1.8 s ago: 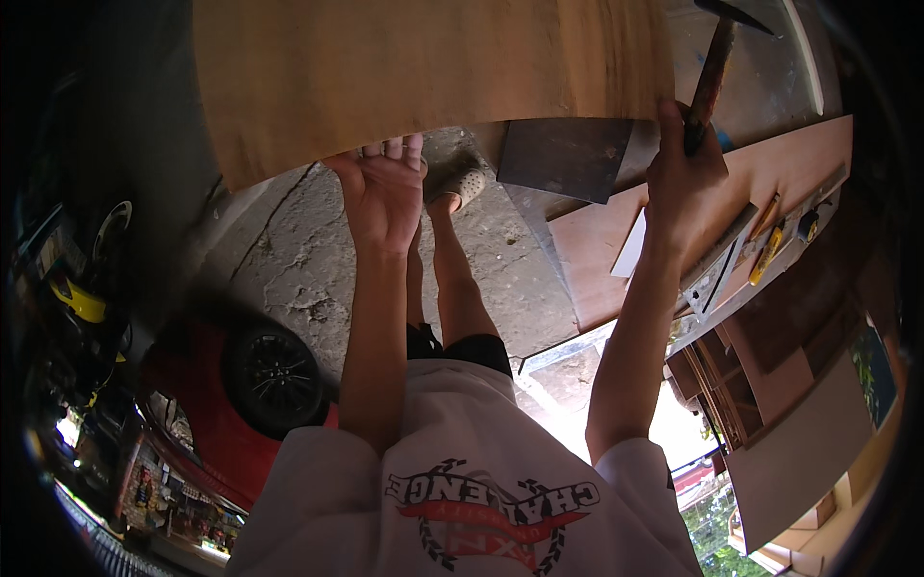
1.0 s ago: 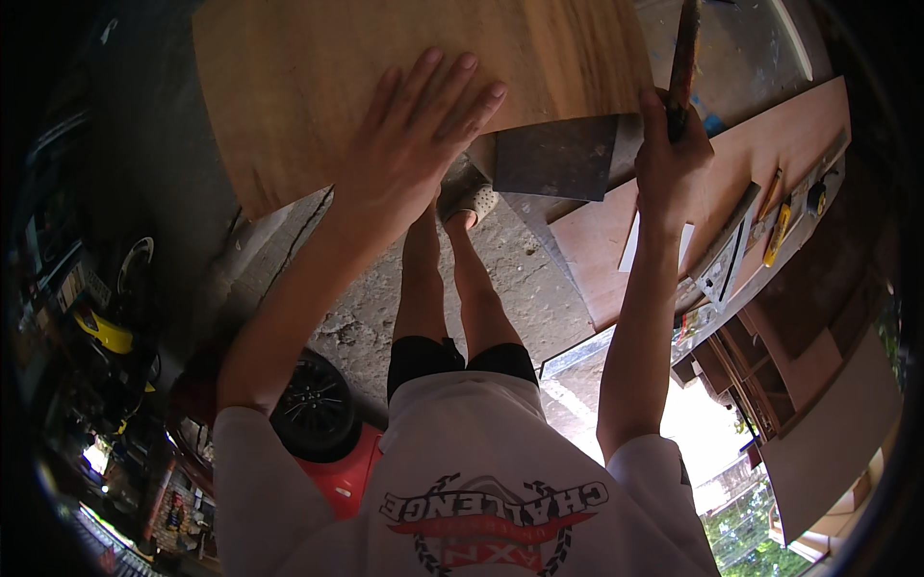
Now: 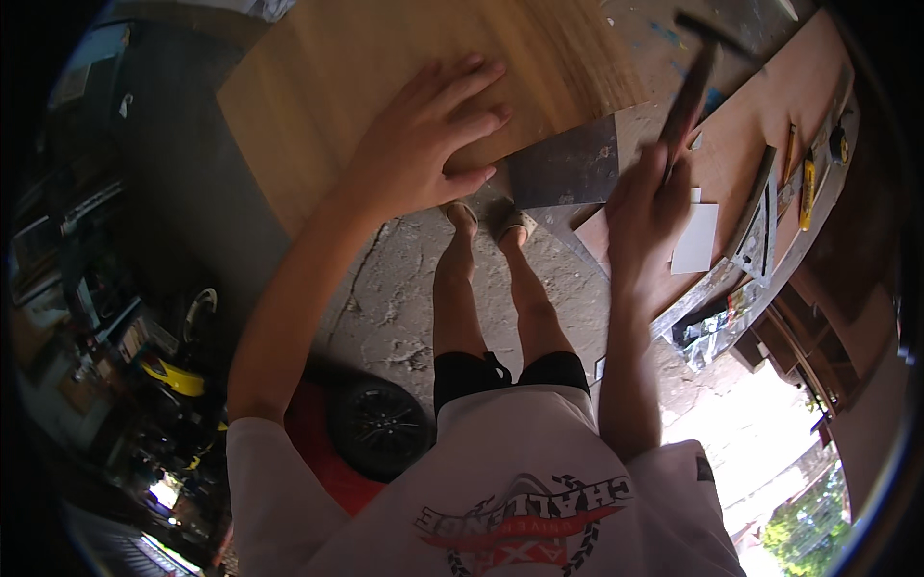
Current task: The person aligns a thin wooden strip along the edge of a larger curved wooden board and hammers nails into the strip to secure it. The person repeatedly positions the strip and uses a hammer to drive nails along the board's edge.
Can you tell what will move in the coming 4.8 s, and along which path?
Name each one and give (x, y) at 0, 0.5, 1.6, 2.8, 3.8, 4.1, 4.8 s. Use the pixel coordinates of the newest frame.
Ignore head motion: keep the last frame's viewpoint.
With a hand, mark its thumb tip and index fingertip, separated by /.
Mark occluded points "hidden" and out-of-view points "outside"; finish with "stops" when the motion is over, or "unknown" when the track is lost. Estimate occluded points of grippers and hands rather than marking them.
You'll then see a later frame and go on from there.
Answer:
large wooden board: (411, 79) (417, 74) (426, 68) (415, 117) (424, 101) (425, 95) (426, 92)
hammer with wooden handle: (690, 98) (498, 223) (502, 221) (639, 225) (726, 169) (625, 180) (608, 186)
left hand: (480, 168)/(504, 112) (473, 160)/(532, 110) (475, 162)/(533, 111) (528, 140)/(537, 103) (533, 140)/(539, 104) (531, 140)/(541, 105) (534, 140)/(530, 83)
right hand: (645, 151)/(629, 168) (441, 257)/(416, 252) (443, 240)/(414, 237) (610, 299)/(610, 288) (676, 266)/(676, 257) (642, 245)/(643, 237) (632, 243)/(636, 240)

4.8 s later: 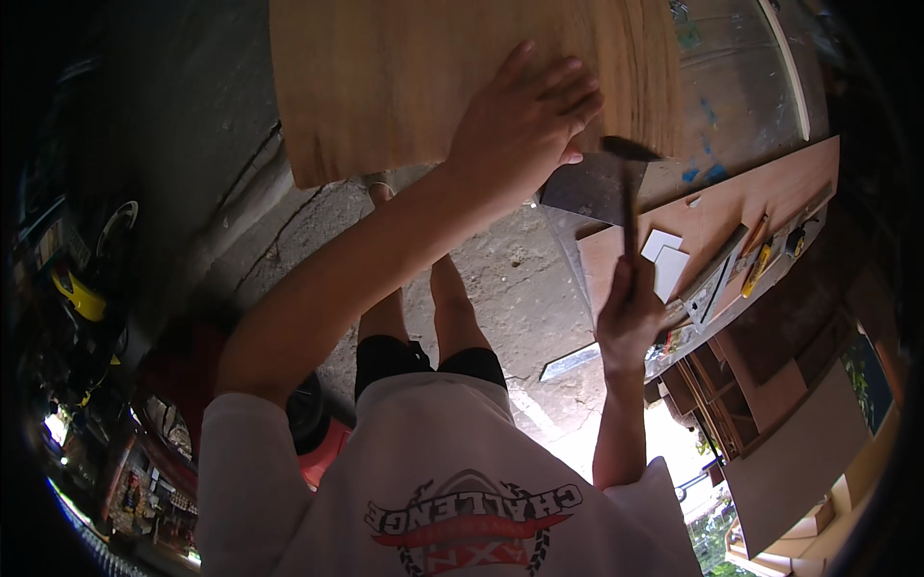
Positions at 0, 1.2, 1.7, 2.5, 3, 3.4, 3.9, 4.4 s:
large wooden board: (469, 61) (473, 51) (440, 89) (472, 74) (466, 71) (493, 71) stops
hammer with wooden handle: (630, 213) (725, 166) hidden hidden hidden hidden hidden (752, 185)
left hand: (576, 149)/(596, 101) (249, 110)/(243, 102) (282, 231)/(276, 197) (363, 221)/(370, 185) (324, 227)/(323, 190) (313, 179)/(317, 153) (264, 175)/(275, 161) (597, 267)/(609, 250)
right hand: (637, 267)/(637, 265) (725, 188)/(737, 182) (687, 31)/(686, 16) (739, 94)/(739, 82) (724, 80)/(724, 69) (706, 48)/(703, 40) (741, 97)/(741, 92) (607, 279)/(619, 258)

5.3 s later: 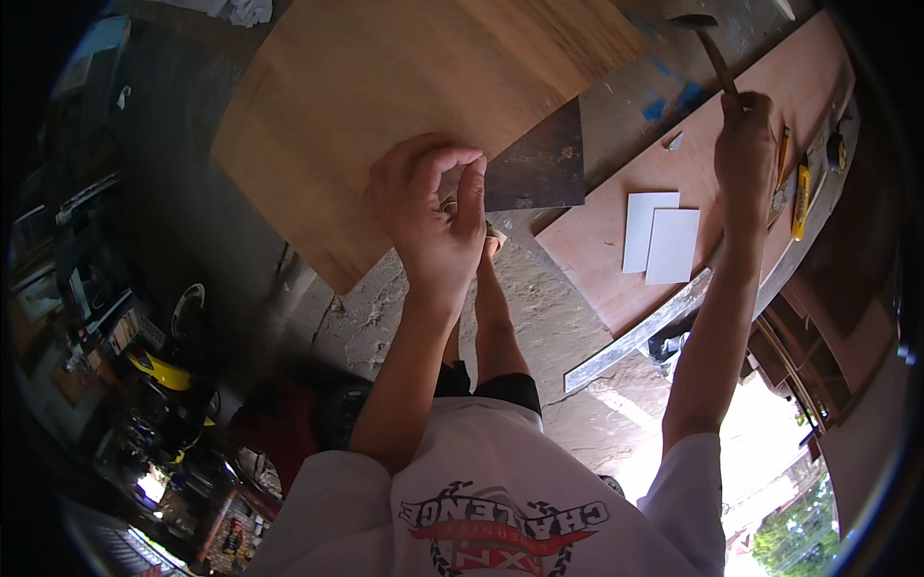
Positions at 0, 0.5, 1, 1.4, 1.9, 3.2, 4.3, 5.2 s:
large wooden board: (404, 94) (411, 103) (408, 102) (411, 111) (413, 112) (416, 115) (378, 90) (382, 85)
hammer with wooden handle: (719, 69) (622, 213) (557, 225) (555, 222) (566, 225) (556, 217) (477, 254) (473, 234)
small nail: (484, 156) (491, 156) (497, 154) (499, 150) (505, 151) (506, 149) hidden hidden
left hand: (481, 161)/(475, 157) (487, 164)/(481, 159) (489, 166)/(484, 160) (494, 162)/(488, 160) (501, 162)/(493, 159) (501, 162)/(493, 153) (449, 188)/(526, 120) (436, 175)/(542, 124)
right hand: (726, 94)/(740, 99) (621, 284)/(624, 258) (592, 286)/(603, 253) (595, 283)/(606, 248) (599, 283)/(611, 247) (592, 282)/(602, 250) (426, 292)/(419, 270) (419, 276)/(431, 246)

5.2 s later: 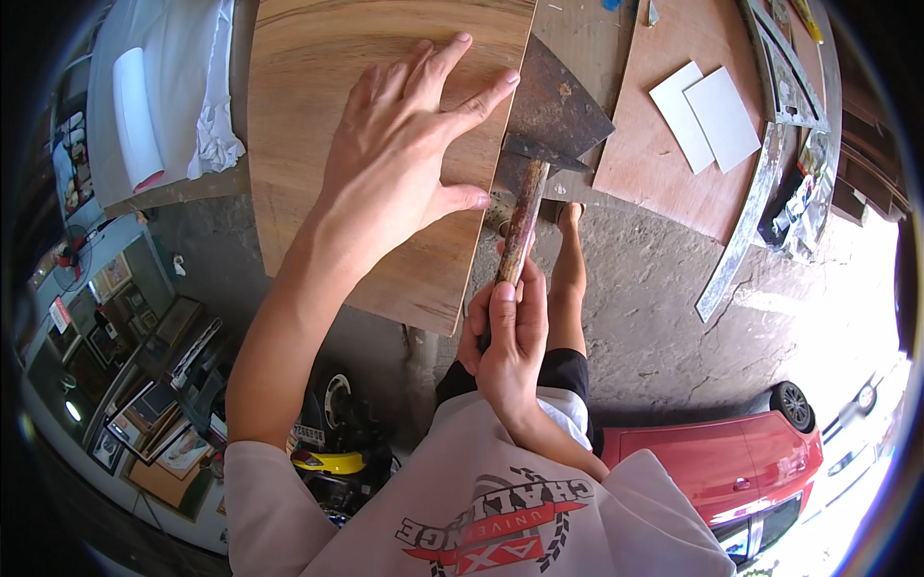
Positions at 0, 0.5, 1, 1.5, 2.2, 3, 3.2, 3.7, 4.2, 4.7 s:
large wooden board: (378, 137) (377, 136) (375, 136) (381, 136) (424, 141) (428, 133) (429, 136) (423, 131) (417, 132) (414, 124)
hammer with wooden handle: (523, 222) (529, 222) (569, 228) (579, 228) (628, 247) (647, 249) (741, 239) (593, 209) (647, 172) outside
left hand: (468, 185)/(519, 82) (473, 190)/(518, 81) (479, 191)/(527, 84) (469, 157)/(532, 88) (502, 164)/(543, 65) (512, 170)/(549, 66) (512, 169)/(554, 67) (509, 169)/(547, 67) (505, 169)/(547, 65) (334, 300)/(328, 295)
right hand: (504, 284)/(503, 250) (509, 280)/(505, 250) (544, 282)/(539, 246) (553, 292)/(561, 256) (623, 303)/(650, 262) (610, 288)/(622, 249) (674, 330)/(697, 281) (627, 263)/(626, 230) (665, 242)/(678, 209) outside

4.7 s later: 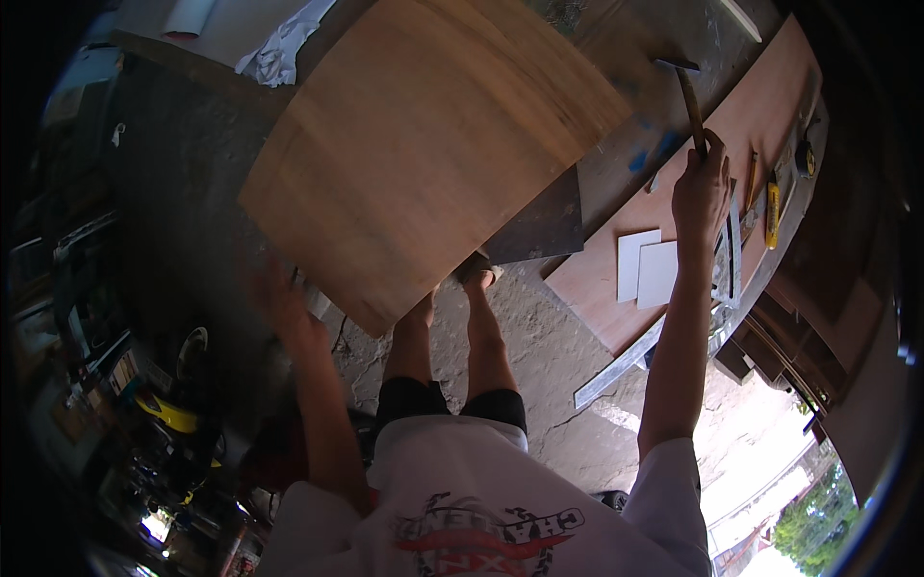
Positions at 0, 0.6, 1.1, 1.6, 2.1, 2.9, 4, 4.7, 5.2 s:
large wooden board: (426, 151) (409, 176) (418, 186) (440, 181) (431, 174) (436, 176) (464, 162) (465, 160) (455, 157)
hammer with wooden handle: (693, 115) (702, 139) stops
small nail: hidden hidden hidden (623, 241) (572, 270) hidden (544, 299) (518, 185) (521, 189)
left hand: (277, 262)/(267, 253) (358, 344)/(363, 314) (391, 353)/(403, 322) (414, 339)/(432, 317) (375, 338)/(399, 316) (389, 346)/(394, 318) (534, 308)/(548, 294) (510, 182)/(512, 178) (515, 187)/(514, 184)
right hand: (692, 149)/(706, 132) (609, 33)/(612, 25) (646, 78)/(652, 69) (640, 238)/(639, 234) (589, 274)/(590, 267) (572, 168)/(575, 158) (550, 317)/(568, 289) (557, 314)/(568, 288) (648, 236)/(662, 224)

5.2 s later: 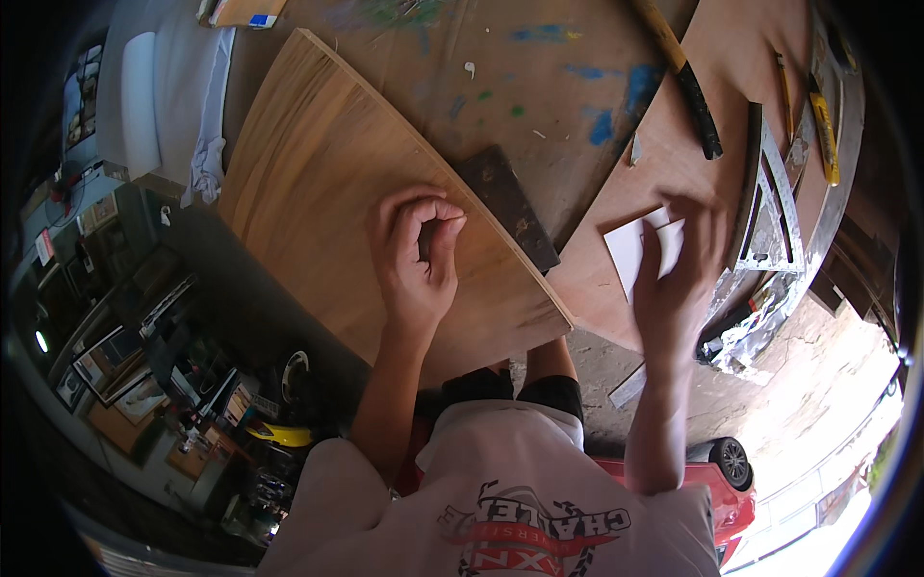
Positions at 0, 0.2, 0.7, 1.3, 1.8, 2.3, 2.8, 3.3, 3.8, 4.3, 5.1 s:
large wooden board: (375, 216) (375, 219) (366, 232) (368, 243) (357, 255) (357, 264) (361, 267) (362, 265) (380, 243) (389, 226) (377, 231)
hammer with wooden handle: (679, 61) (675, 58) (708, 50) (654, 241) (565, 282) (568, 293) (572, 304) (559, 281) (604, 291) (587, 263) (582, 253)
small nail: (465, 215) (468, 213) (475, 212) (480, 207) (490, 208) (491, 207) (494, 204) (496, 202) hidden hidden hidden
left hand: (458, 214)/(453, 213) (460, 212)/(455, 211) (468, 208)/(464, 208) (473, 207)/(467, 207) (483, 213)/(476, 211) (488, 215)/(478, 214) (494, 210)/(487, 208) (491, 211)/(483, 206) (465, 222)/(481, 190) (463, 207)/(465, 190) (468, 211)/(464, 191)
right hand: (648, 220)/(666, 197) (681, 95)/(706, 72) (717, 83)/(720, 77) (637, 315)/(637, 290) (604, 323)/(610, 301) (610, 329)/(616, 304) (607, 330)/(612, 307) (599, 314)/(608, 289) (601, 344)/(599, 332) (599, 328)/(600, 288) (607, 313)/(607, 258)

